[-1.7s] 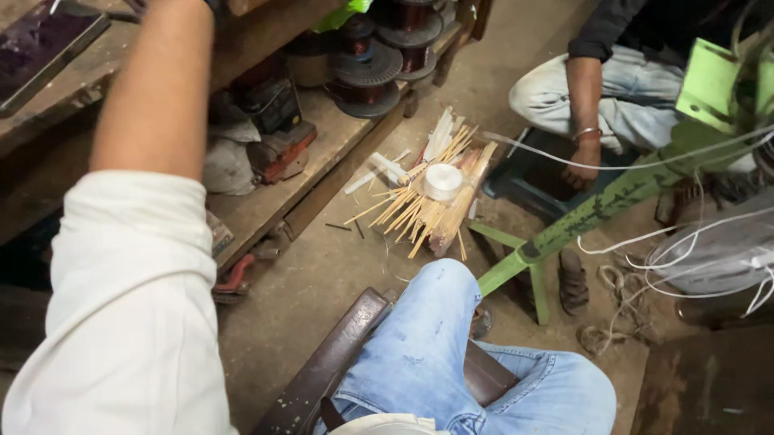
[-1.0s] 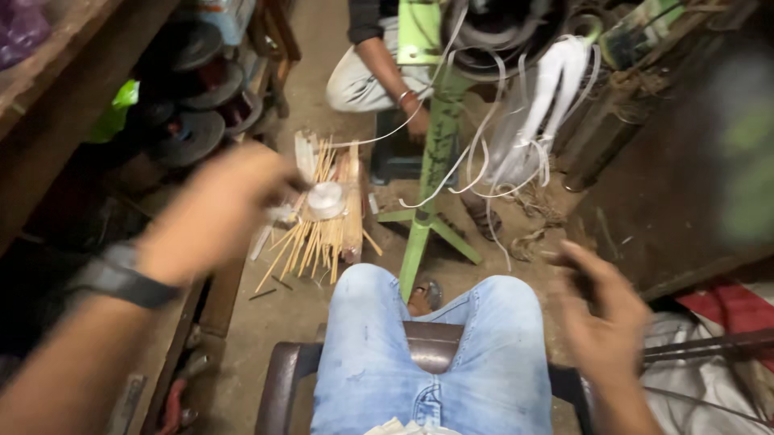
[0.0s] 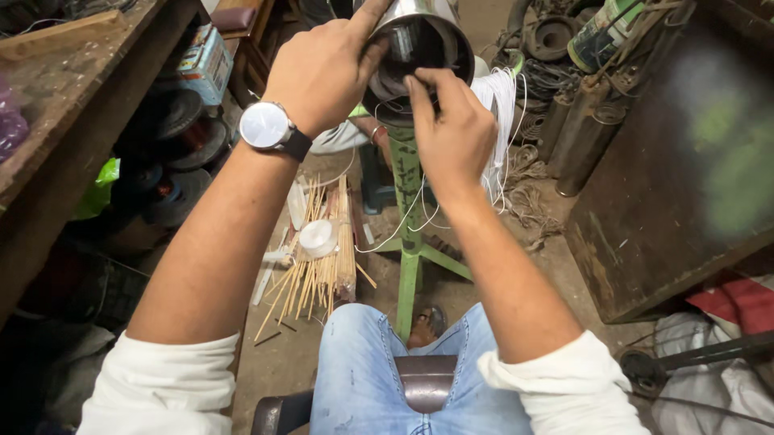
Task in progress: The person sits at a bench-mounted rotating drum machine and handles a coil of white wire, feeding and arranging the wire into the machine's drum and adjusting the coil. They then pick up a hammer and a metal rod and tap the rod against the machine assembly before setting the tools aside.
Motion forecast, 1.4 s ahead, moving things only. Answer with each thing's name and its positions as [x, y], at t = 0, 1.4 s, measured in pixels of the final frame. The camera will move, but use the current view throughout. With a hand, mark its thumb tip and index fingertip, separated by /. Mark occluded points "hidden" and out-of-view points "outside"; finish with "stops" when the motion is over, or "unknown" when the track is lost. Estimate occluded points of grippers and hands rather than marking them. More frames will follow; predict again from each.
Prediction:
left hand: [382, 45]/outside [347, 75]/[341, 2]
right hand: [413, 83]/[424, 77] [372, 107]/[389, 104]

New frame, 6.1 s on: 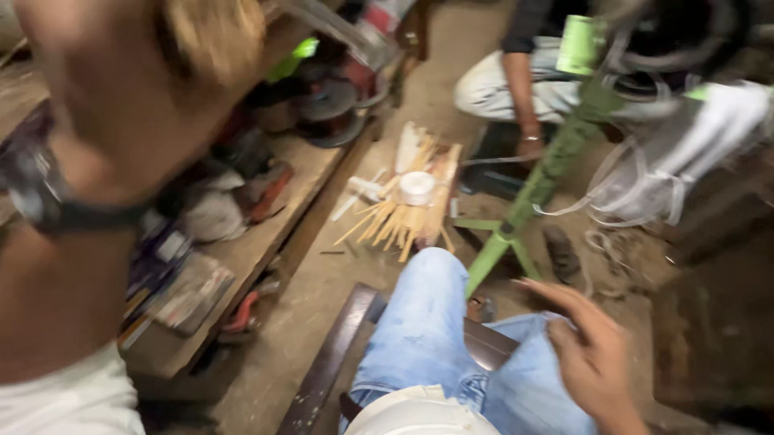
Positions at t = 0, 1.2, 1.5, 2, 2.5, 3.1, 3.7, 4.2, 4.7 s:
red-tipped mallet with metal handle: hidden outside [670, 348] outside outside outside outside [746, 255] outside
taped wooden rod: hidden [633, 252] [574, 255] [691, 251] [673, 161] [673, 143] [675, 128] [692, 121] [691, 113]
right hand: [550, 319]/[538, 283] [659, 343]/[703, 323] [627, 367]/[691, 330] outside outside outside [708, 348]/[710, 338] [714, 301]/[710, 280] [717, 307]/[719, 282]

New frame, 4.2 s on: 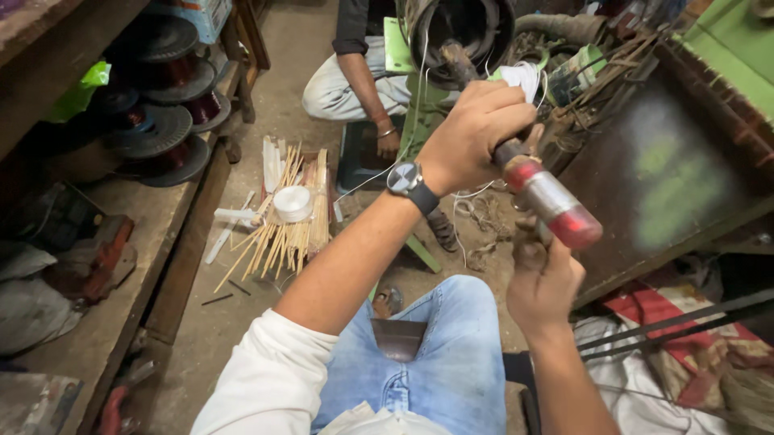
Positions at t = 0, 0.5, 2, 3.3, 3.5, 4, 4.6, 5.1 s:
red-tipped mallet with metal handle: [548, 203] [590, 251] [663, 303] [755, 326] [767, 113] [497, 125] [773, 201] outside
taped wooden rod: [486, 109] [485, 102] [499, 123] [518, 112] [486, 123] [476, 134] [512, 120] [517, 114]
left hand: [536, 141]/[528, 127] [525, 137]/[512, 125] [547, 207]/[546, 191] [591, 211]/[582, 188] [545, 181]/[529, 179] [523, 213]/[515, 208] [586, 178]/[561, 184] [587, 156]/[565, 162]
right hand: [538, 245]/[532, 228] [541, 249]/[538, 228] [603, 313]/[597, 281] [762, 319]/[710, 330] outside/[744, 203] [537, 158]/[544, 158] [730, 262]/[698, 257] [724, 320]/[719, 288]

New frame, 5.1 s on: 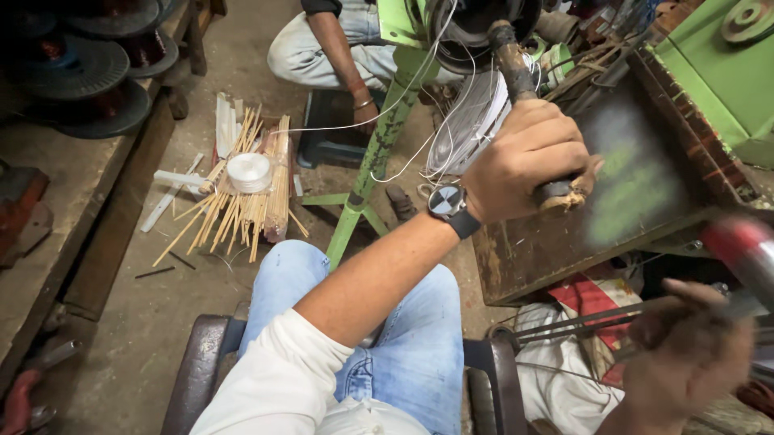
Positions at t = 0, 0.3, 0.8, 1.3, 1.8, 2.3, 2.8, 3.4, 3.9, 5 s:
red-tipped mallet with metal handle: [752, 275] [606, 215] [681, 291] [696, 380] [643, 180] [588, 206] [641, 260] [715, 141] [450, 100] [461, 129]
taped wooden rod: [528, 109] [527, 100] [524, 96] [531, 88] [520, 84] [524, 81] [525, 78] [496, 109] [457, 138] [446, 118]
left hand: [594, 163]/[572, 166] [596, 132]/[573, 138] [590, 132]/[570, 138] [590, 118]/[573, 117] [573, 129]/[563, 118] [568, 122]/[562, 107] [567, 122]/[563, 102] [543, 177]/[524, 165] [474, 219]/[481, 207] [465, 198]/[477, 188]
right hand: [694, 331]/[684, 298] [590, 259]/[595, 238] [654, 281]/[633, 252] [596, 241]/[603, 226] [593, 230]/[593, 221] [575, 236]/[576, 220] [567, 218]/[569, 206] [673, 203]/[649, 198] [493, 138]/[495, 137] [487, 160]/[489, 151]

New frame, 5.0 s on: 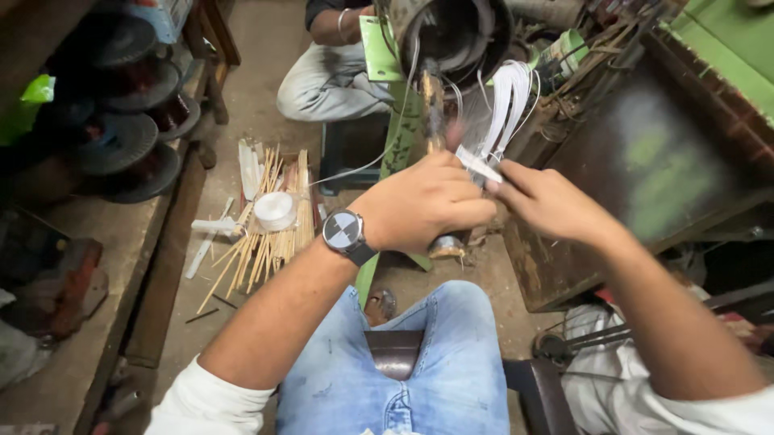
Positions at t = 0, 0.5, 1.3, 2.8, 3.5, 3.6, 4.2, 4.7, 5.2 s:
red-tipped mallet with metal handle: [462, 151] [533, 209] [612, 273] [579, 249] [685, 115] [708, 79] [704, 124] [701, 155] [559, 35]
taped wooden rod: [438, 151] [493, 149] [587, 286] [549, 275] [532, 133] [524, 131] [495, 133] [487, 135] [478, 143]
steel cylindrical motor drum: [450, 29] [450, 29] [453, 39] [491, 53] [483, 38] stops
coil of white wire: [505, 111] [505, 111] [505, 122] [372, 48] [355, 79] stops
left hand: [471, 228]/[481, 217] [539, 216]/[542, 206] [474, 79]/[465, 71] [452, 38]/[444, 24] [605, 218]/[576, 211] [601, 198]/[569, 196] [535, 221]/[543, 206] [510, 225]/[523, 205] [499, 243]/[512, 221]
right hand: [493, 180]/[496, 168] [571, 125]/[566, 98] [600, 283]/[588, 279] [551, 270]/[554, 259] [675, 214]/[679, 166] [709, 188]/[722, 140] [681, 96]/[698, 43] [684, 96]/[684, 59] [614, 90]/[604, 90]

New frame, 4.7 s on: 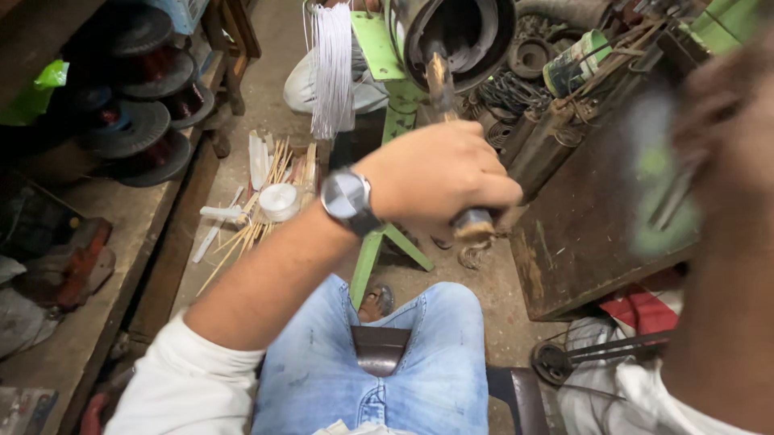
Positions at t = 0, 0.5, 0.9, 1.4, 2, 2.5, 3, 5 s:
red-tipped mallet with metal handle: [689, 163] [536, 30] [481, 85] [497, 70] [556, 56] [618, 42] [483, 158] hidden
taped wooden rod: [452, 133] [442, 140] [470, 150] [465, 145] [419, 137] [467, 149] [449, 166] hidden
left hand: [473, 226]/[486, 207] [461, 244]/[474, 223] [519, 228]/[514, 215] [494, 219]/[500, 206] [425, 236]/[429, 215] [494, 232]/[500, 219] [458, 271]/[472, 264] unknown
right hand: [672, 100]/[676, 60] [590, 90]/[584, 90] [554, 131]/[548, 91] [548, 130]/[545, 87] [622, 79]/[610, 79] [585, 104]/[624, 45] [495, 228]/[506, 190] [553, 301]/[558, 291]

